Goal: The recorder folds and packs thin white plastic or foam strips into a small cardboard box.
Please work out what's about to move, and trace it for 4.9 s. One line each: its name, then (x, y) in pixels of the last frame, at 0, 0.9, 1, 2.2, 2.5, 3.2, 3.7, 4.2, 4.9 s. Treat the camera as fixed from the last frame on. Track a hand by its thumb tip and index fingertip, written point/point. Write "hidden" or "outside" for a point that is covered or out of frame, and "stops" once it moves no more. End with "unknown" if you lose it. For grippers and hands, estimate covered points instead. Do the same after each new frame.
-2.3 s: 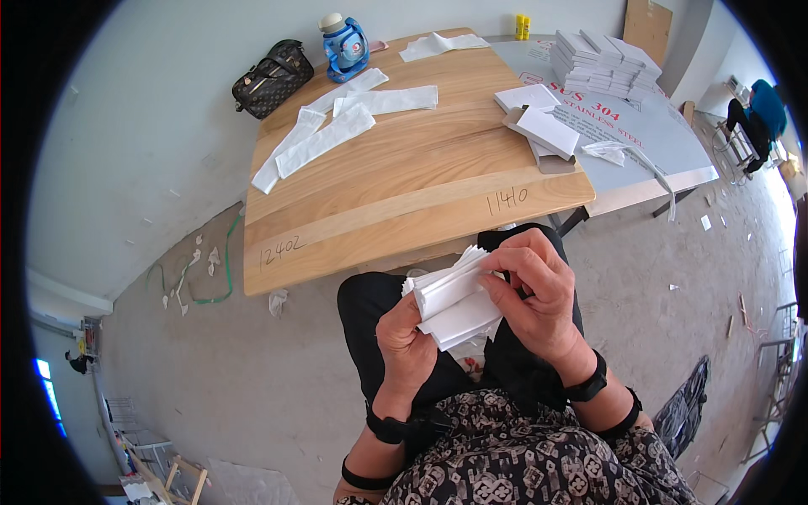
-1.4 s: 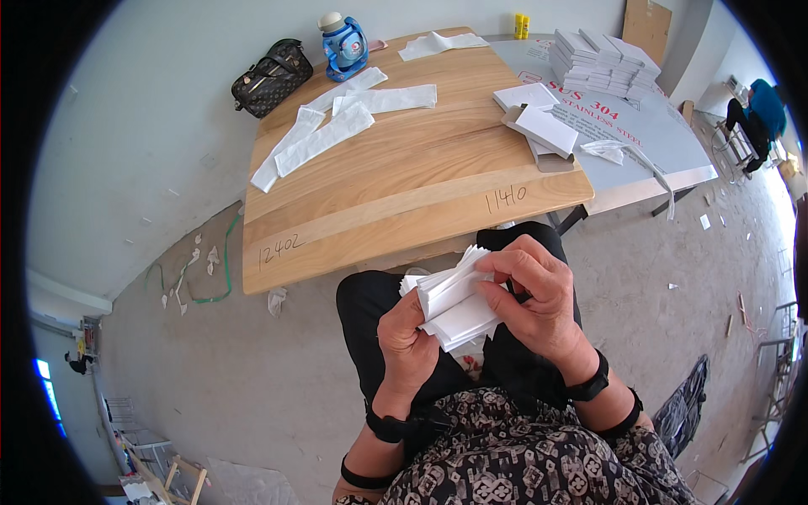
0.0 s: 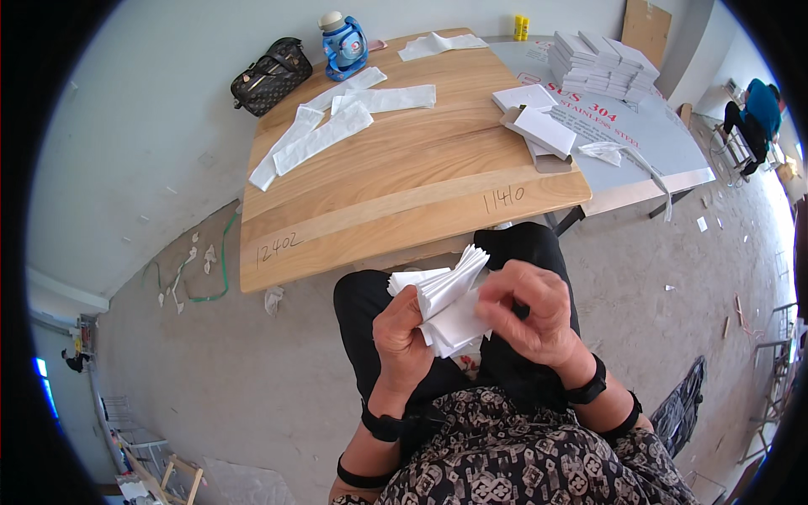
right hand: (482, 316)/(486, 307) (482, 311)/(486, 299) (485, 301)/(489, 289) (485, 300)/(483, 284) (487, 288)/(483, 271) (480, 305)/(481, 289) (484, 283)/(488, 272) (485, 282)/(493, 276) (482, 295)/(491, 284)

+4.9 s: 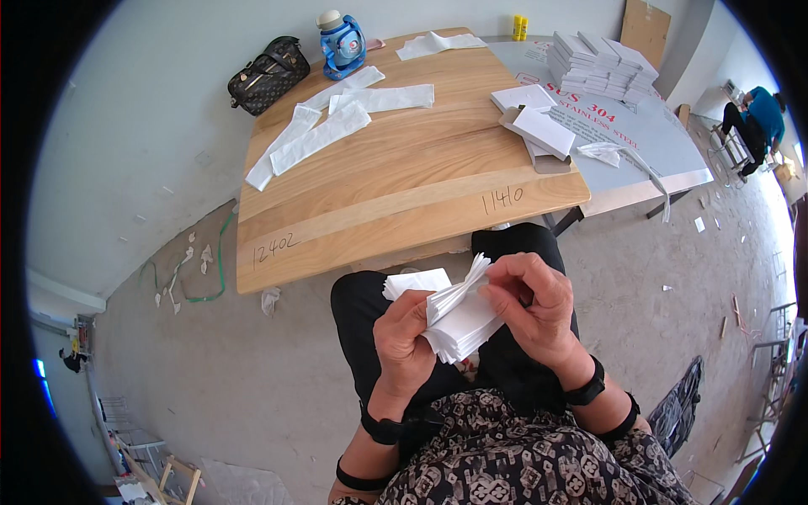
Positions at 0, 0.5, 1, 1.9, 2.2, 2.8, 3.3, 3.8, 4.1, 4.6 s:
right hand: (481, 298)/(490, 287) (493, 296)/(498, 287) (489, 285)/(490, 272) (490, 301)/(495, 296) (481, 319)/(485, 309) (487, 298)/(494, 294) (481, 285)/(483, 269) (483, 304)/(489, 298) (476, 304)/(476, 293) (480, 284)/(472, 265)

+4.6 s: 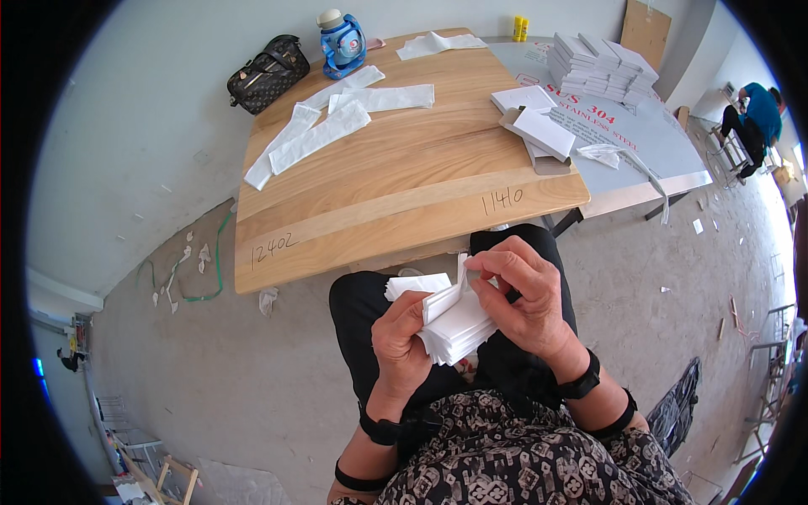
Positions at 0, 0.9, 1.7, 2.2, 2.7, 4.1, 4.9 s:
stack of thin white strips: (443, 311) (436, 304) (443, 306) (443, 306) (442, 307) (441, 307) (432, 205)
left hand: (444, 312)/(447, 299) (434, 305)/(435, 290) (443, 316)/(447, 292) (442, 315)/(444, 294) (440, 316)/(443, 293) (430, 311)/(438, 295) (411, 211)/(408, 202)
right hand: (482, 284)/(474, 265) (487, 298)/(489, 296) (472, 273)/(466, 296) (475, 268)/(468, 288) (480, 262)/(476, 288) (465, 311)/(456, 278) (457, 211)/(451, 199)

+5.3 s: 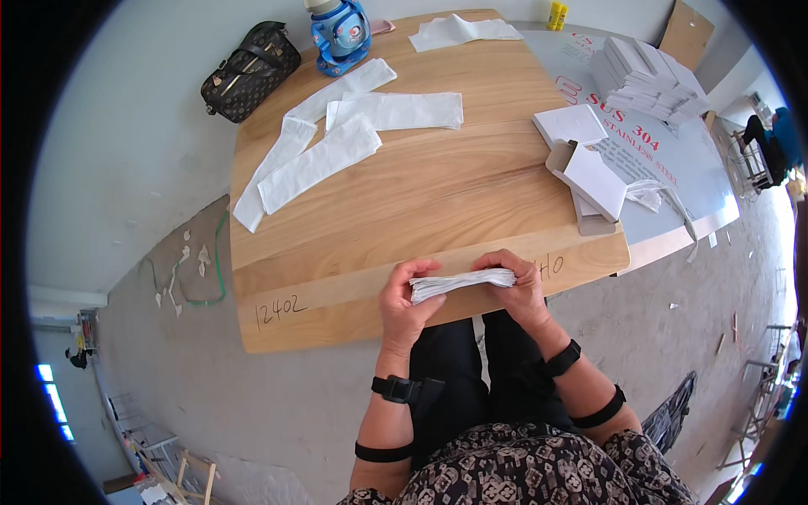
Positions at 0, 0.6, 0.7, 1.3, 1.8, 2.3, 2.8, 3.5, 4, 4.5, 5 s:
stack of thin white strips: (462, 282) (462, 276) (461, 276) (466, 271) (459, 279) (459, 271) (464, 280) (460, 278) (484, 294) (478, 295) (464, 291)
left hand: (443, 287)/(432, 266) (430, 280)/(410, 259) (421, 278)/(401, 255) (489, 252)/(465, 218) (449, 250)/(436, 219) (441, 277)/(414, 257) (445, 288)/(433, 270) (444, 294)/(441, 277) (470, 331)/(463, 287) (462, 306)/(456, 287) (446, 299)/(442, 278)
right hand: (482, 278)/(478, 267) (486, 270)/(498, 254) (488, 271)/(503, 245) (464, 264)/(470, 222) (461, 260)/(471, 218) (488, 268)/(505, 243) (480, 282)/(481, 248) (478, 279)/(475, 272) (494, 289)/(488, 268) (497, 290)/(491, 268) (490, 296)/(483, 272)

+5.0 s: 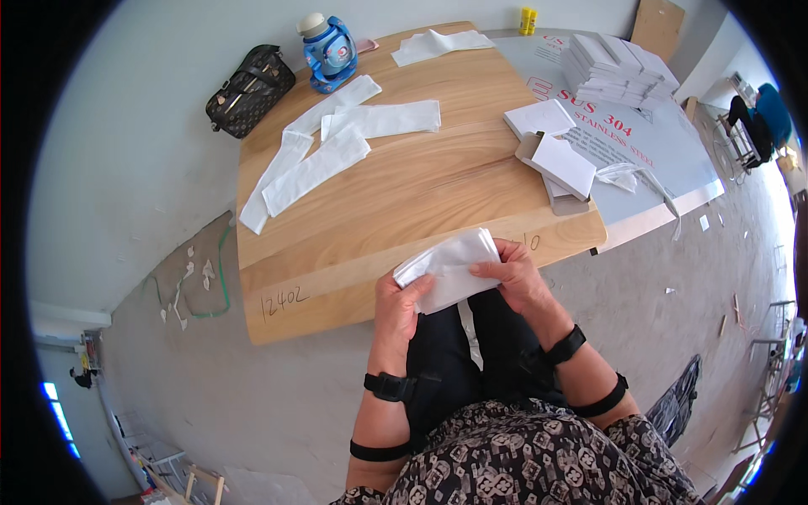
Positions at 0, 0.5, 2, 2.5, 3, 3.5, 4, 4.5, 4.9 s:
stack of thin white strips: (448, 269) (446, 266) (442, 262) (429, 245) (431, 262) (432, 276) (432, 244) (452, 233) (468, 239)
small white cardboard box: (562, 165) (562, 165) (554, 166) (507, 225) (497, 250) (493, 261) (463, 255) (469, 251) (476, 263)
left hand: (432, 278)/(428, 261) (435, 278)/(432, 263) (422, 267)/(421, 262) (403, 254)/(403, 248) (407, 274)/(404, 265) (414, 276)/(416, 268) (429, 243)/(427, 236) (434, 232)/(437, 232) (456, 237)/(452, 234)
right hand: (470, 270)/(464, 250) (461, 271)/(456, 258) (547, 191)/(559, 139) (507, 258)/(505, 190) (504, 266)/(499, 213) (498, 279)/(495, 224) (457, 280)/(481, 218) (447, 273)/(482, 202) (476, 241)/(472, 224)

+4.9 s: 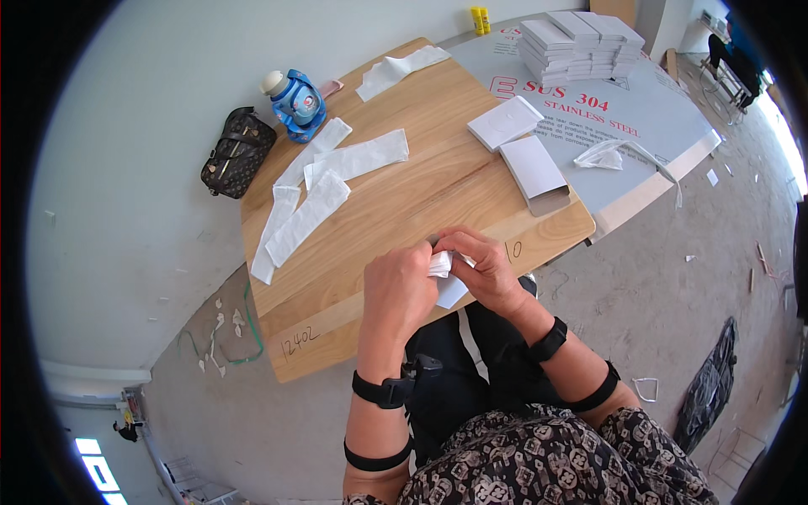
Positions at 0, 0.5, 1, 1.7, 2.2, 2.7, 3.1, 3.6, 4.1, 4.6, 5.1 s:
stack of thin white strips: (438, 264) (435, 270) (432, 258) (434, 264) (431, 264) (425, 268) (426, 278) (427, 273) (435, 269) stops
left hand: (427, 264)/(424, 261) (408, 274)/(410, 264) (410, 259)/(413, 254) (406, 260)/(409, 255) (407, 268)/(413, 256) (397, 274)/(403, 264) (395, 284)/(401, 273) (400, 280)/(407, 269) (407, 275)/(411, 266) (415, 279)/(419, 274) (418, 276)/(421, 272)
right hand: (447, 264)/(438, 250) (452, 265)/(445, 257) (441, 266)/(435, 251) (444, 274)/(436, 255) (426, 280)/(427, 254) (430, 288)/(425, 250) (434, 292)/(426, 257) (436, 284)/(426, 253) (436, 284)/(422, 242) (451, 274)/(451, 264) (450, 267)/(457, 263)

